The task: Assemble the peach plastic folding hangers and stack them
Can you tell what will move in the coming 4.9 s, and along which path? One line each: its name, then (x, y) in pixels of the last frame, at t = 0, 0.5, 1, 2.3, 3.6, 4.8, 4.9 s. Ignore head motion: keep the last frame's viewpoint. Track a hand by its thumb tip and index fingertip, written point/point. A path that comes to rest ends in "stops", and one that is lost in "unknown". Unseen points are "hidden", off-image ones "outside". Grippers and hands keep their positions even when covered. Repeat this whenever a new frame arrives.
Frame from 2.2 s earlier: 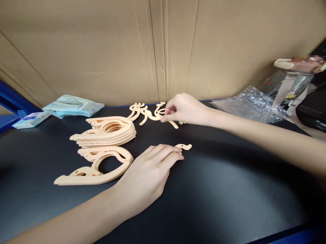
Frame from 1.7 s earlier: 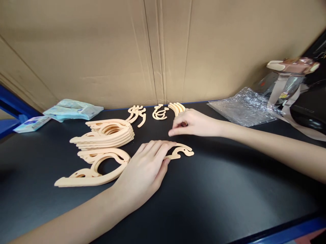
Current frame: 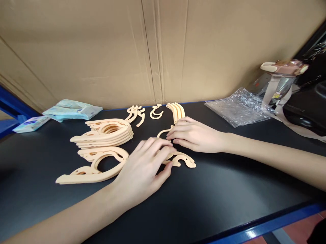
peach hanger hook: (161, 132) (159, 139) (160, 138) (166, 140) (182, 151) (179, 146) (179, 147)
peach grooved hanger arm: hidden hidden hidden (195, 111) (172, 143) stops
peach grooved hanger arm: hidden hidden hidden (196, 109) (174, 138) stops
peach notched hanger end piece: (174, 152) (172, 153) (172, 153) (176, 156) (185, 167) (185, 162) (185, 162)
peach notched hanger end piece: (175, 163) (176, 163) (176, 162) (179, 165) (189, 180) (188, 173) (188, 173)
left hand: (170, 161)/(175, 153) (171, 161)/(169, 152) (171, 160)/(170, 151) (174, 163)/(176, 152) (178, 174)/(183, 168) (158, 150)/(157, 146) (158, 149)/(156, 146)
right hand: (173, 140)/(169, 141) (186, 117)/(181, 115) (187, 115)/(185, 118) (206, 114)/(206, 116) (180, 134)/(180, 135) (196, 158)/(198, 157) (197, 156)/(198, 155)

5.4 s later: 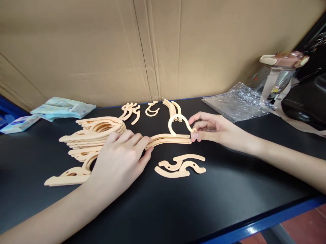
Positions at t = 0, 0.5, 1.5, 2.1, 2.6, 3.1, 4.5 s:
peach hanger hook: (178, 116) (187, 106) (179, 123) (187, 120) (182, 127) (182, 130) (188, 130)
peach grooved hanger arm: (167, 141) (169, 142) (158, 163) (150, 167) (151, 165) (155, 162) (154, 157)
left hand: (150, 147)/(147, 146) (143, 133)/(149, 133) (166, 149)/(163, 166) (175, 166)/(167, 174) (178, 168)/(170, 175) (182, 170)/(175, 171) (175, 161)/(169, 171)
right hand: (191, 137)/(190, 128) (189, 131)/(191, 133) (191, 126)/(184, 128) (188, 148)/(177, 133) (186, 151)/(176, 140) (188, 156)/(175, 137) (187, 150)/(174, 131)

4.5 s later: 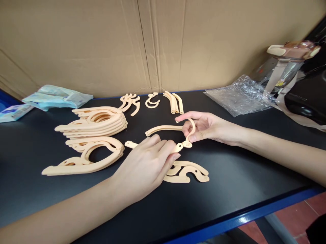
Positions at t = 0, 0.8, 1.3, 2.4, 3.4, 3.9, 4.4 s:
left hand: (176, 152)/(170, 161) (178, 153)/(174, 158) (180, 156)/(175, 159) (180, 154)/(175, 157) (178, 155)/(176, 155) (179, 153)/(175, 155) (178, 152)/(178, 146)
right hand: (189, 142)/(175, 122) (189, 144)/(177, 125) (191, 144)/(182, 127) (188, 143)/(187, 128) (187, 144)/(185, 131) (188, 143)/(184, 130) (187, 146)/(182, 132)

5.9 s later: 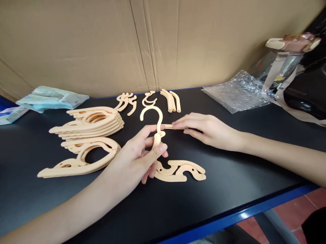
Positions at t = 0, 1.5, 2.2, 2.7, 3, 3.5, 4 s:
peach hanger hook: (154, 108) (160, 121) (162, 123) (165, 125) (166, 127) (168, 126) (167, 124)
peach grooved hanger arm: (154, 150) (139, 185) (139, 186) (139, 188) (141, 187) (144, 186) (143, 183)
peach grooved hanger arm: (168, 126) (187, 141) (187, 145) (188, 145) (188, 146) stops
left hand: (168, 141)/(167, 130) (169, 143)/(171, 147) (174, 146)/(174, 153) (174, 151)/(174, 158) (176, 151)/(174, 159) (177, 152)/(172, 162) (176, 151)/(172, 157)
right hand: (188, 130)/(175, 128) (185, 146)/(198, 141) (184, 150)/(194, 144) (185, 150)/(194, 145) (185, 152)/(195, 146) (186, 154)/(195, 147) (185, 154)/(197, 148)

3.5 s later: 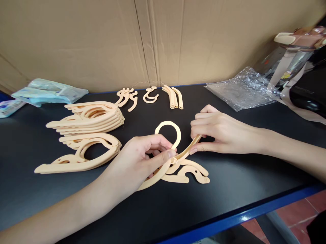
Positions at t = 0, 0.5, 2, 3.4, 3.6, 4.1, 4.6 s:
peach hanger hook: (171, 123) (170, 120) (165, 94) (170, 114) stops
peach grooved hanger arm: (145, 184) (145, 181) (156, 150) (174, 147) stops
peach grooved hanger arm: (192, 144) (193, 145) (194, 118) (200, 113) stops
peach notched hanger end piece: (181, 163) (181, 163) (181, 163) (181, 163) (181, 163) (184, 166) (186, 168)
left hand: (180, 150)/(175, 160) (179, 148)/(175, 155) (167, 148)/(169, 130) (169, 156)/(181, 149) (175, 174)/(176, 169) (178, 172)/(177, 175) (178, 173)/(180, 173)
right hand: (190, 152)/(198, 145) (188, 151)/(200, 146) (190, 118)/(203, 122) (202, 111)/(195, 104) (200, 115)/(185, 106) (183, 148)/(172, 137) (186, 173)/(191, 165)

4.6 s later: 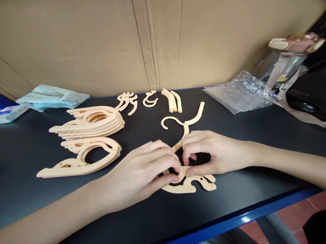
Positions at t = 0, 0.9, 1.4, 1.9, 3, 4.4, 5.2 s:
peach hanger hook: (169, 118) (169, 118) (168, 116) (168, 115) (194, 102) (193, 101) (191, 105)
peach grooved hanger arm: (175, 148) (172, 150) (171, 151) (170, 156) (175, 152) (175, 155) (174, 156)
peach grooved hanger arm: (199, 115) (199, 115) (198, 111) (196, 116) (217, 125) (212, 122) (212, 123)
peach notched hanger end piece: (184, 171) (175, 152) (146, 149) (131, 157) (141, 165) (147, 169) (153, 164)
left hand: (176, 177)/(179, 177) (189, 187)/(185, 147) (158, 142)/(159, 138) (139, 152)/(151, 141) (148, 166)/(140, 179) (163, 170)/(146, 173) (161, 168)/(139, 175)
right hand: (184, 176)/(190, 168) (188, 184)/(178, 167) (183, 151)/(170, 139) (179, 152)/(178, 152) (183, 154)/(183, 153) (184, 153)/(187, 155) (184, 155)/(187, 157)

